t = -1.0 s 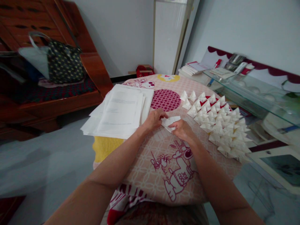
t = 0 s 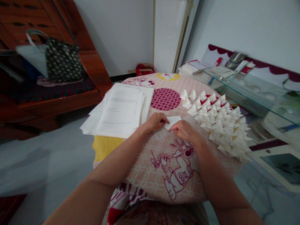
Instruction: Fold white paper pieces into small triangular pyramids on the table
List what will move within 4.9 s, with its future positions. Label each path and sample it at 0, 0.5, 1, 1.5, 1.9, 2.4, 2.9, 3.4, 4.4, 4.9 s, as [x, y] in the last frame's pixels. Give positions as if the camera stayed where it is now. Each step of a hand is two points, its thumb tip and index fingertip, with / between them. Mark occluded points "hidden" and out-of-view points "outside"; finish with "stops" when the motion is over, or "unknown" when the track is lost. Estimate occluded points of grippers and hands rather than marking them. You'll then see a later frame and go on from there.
left hand: [163, 123]/[169, 124] [164, 124]/[169, 124] [166, 127]/[170, 129] [164, 129]/[171, 132] [164, 132]/[172, 134] [165, 132]/[170, 134] [164, 129]/[171, 129] stops
right hand: [176, 132]/[168, 134] [181, 123]/[179, 120] [180, 128]/[178, 125] [183, 131]/[177, 127] [179, 126]/[176, 127] [175, 123]/[173, 124] stops

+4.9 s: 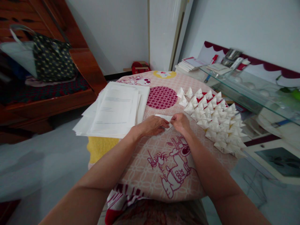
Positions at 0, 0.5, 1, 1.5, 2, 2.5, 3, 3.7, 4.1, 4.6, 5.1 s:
small folded white paper: [167, 119] [168, 120] [170, 120] [170, 120] [170, 120] [171, 121] [171, 121] [168, 120] [166, 122] [162, 126] [162, 128]
left hand: [162, 130]/[170, 130] [162, 130]/[167, 132] [163, 130]/[167, 132] [161, 127]/[169, 129] [163, 128]/[169, 130] [165, 129]/[168, 130] [166, 128]/[168, 131] [164, 118]/[166, 120] [164, 115]/[163, 118] [165, 116]/[159, 122] [166, 119]/[159, 123]
right hand: [171, 121]/[171, 122] [173, 124]/[171, 123] [179, 121]/[177, 121] unknown

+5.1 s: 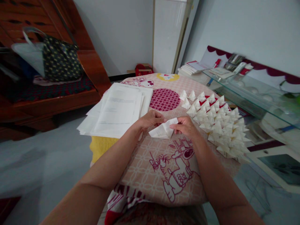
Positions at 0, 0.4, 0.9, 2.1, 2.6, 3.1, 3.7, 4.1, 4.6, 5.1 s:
small folded white paper: [165, 129] [165, 130] [167, 129] [168, 129] [167, 129] [169, 130] [170, 130] [171, 131] [170, 128] [170, 127]
left hand: [168, 121]/[161, 125] [164, 125]/[164, 122] [161, 126]/[164, 124] [162, 125]/[163, 126] [165, 129]/[164, 126] [165, 129]/[166, 125] [167, 127]/[167, 125] [167, 126]/[168, 126] [166, 124]/[167, 123] [165, 129]/[164, 131]
right hand: [169, 127]/[172, 129] [169, 127]/[172, 129] [170, 126]/[172, 127] [175, 127]/[172, 121] [172, 127]/[173, 129] [173, 130]/[168, 125] [173, 128]/[171, 125] [173, 126]/[172, 129] [173, 123]/[171, 127] [174, 128]/[173, 131]

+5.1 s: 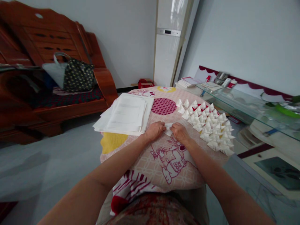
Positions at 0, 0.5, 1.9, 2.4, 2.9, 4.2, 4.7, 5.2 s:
left hand: [164, 130]/[163, 133] [164, 133]/[162, 133] [158, 128]/[155, 128] [161, 131]/[160, 128] [165, 127]/[163, 128] [162, 128]/[161, 130] [160, 123]/[162, 122] [154, 131]/[159, 133]
right hand: [171, 130]/[171, 132] [175, 130]/[174, 134] [178, 127]/[172, 122] [173, 128]/[172, 120] [172, 126]/[174, 127] [172, 127]/[174, 125] [176, 124]/[176, 124] [174, 135]/[171, 136]

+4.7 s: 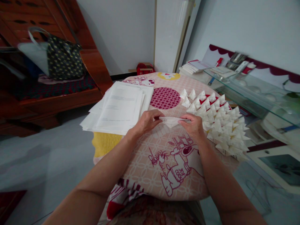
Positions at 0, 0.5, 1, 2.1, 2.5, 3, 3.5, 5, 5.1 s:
small folded white paper: [171, 121] [167, 130] [167, 130] [167, 128] [167, 128] [167, 128] [167, 128] [169, 126] [170, 127]
left hand: [161, 120]/[163, 119] [154, 128]/[159, 131] [157, 134]/[162, 135] [158, 128]/[156, 129] [157, 128]/[156, 129] [157, 128]/[156, 129] [157, 128]/[155, 129] [160, 128]/[169, 131] [161, 128]/[169, 131]
right hand: [179, 121]/[179, 121] [176, 133]/[173, 134] [174, 136]/[174, 140] [174, 132]/[176, 135] [175, 132]/[177, 135] [174, 132]/[176, 134] [175, 131]/[176, 133] [172, 131]/[172, 131] [174, 132]/[175, 132]

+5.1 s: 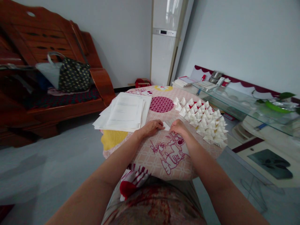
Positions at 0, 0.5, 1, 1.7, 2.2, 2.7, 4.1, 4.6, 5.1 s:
left hand: [159, 128]/[165, 130] [158, 128]/[164, 129] [161, 128]/[163, 126] [155, 128]/[161, 125] [153, 127]/[160, 125] unknown

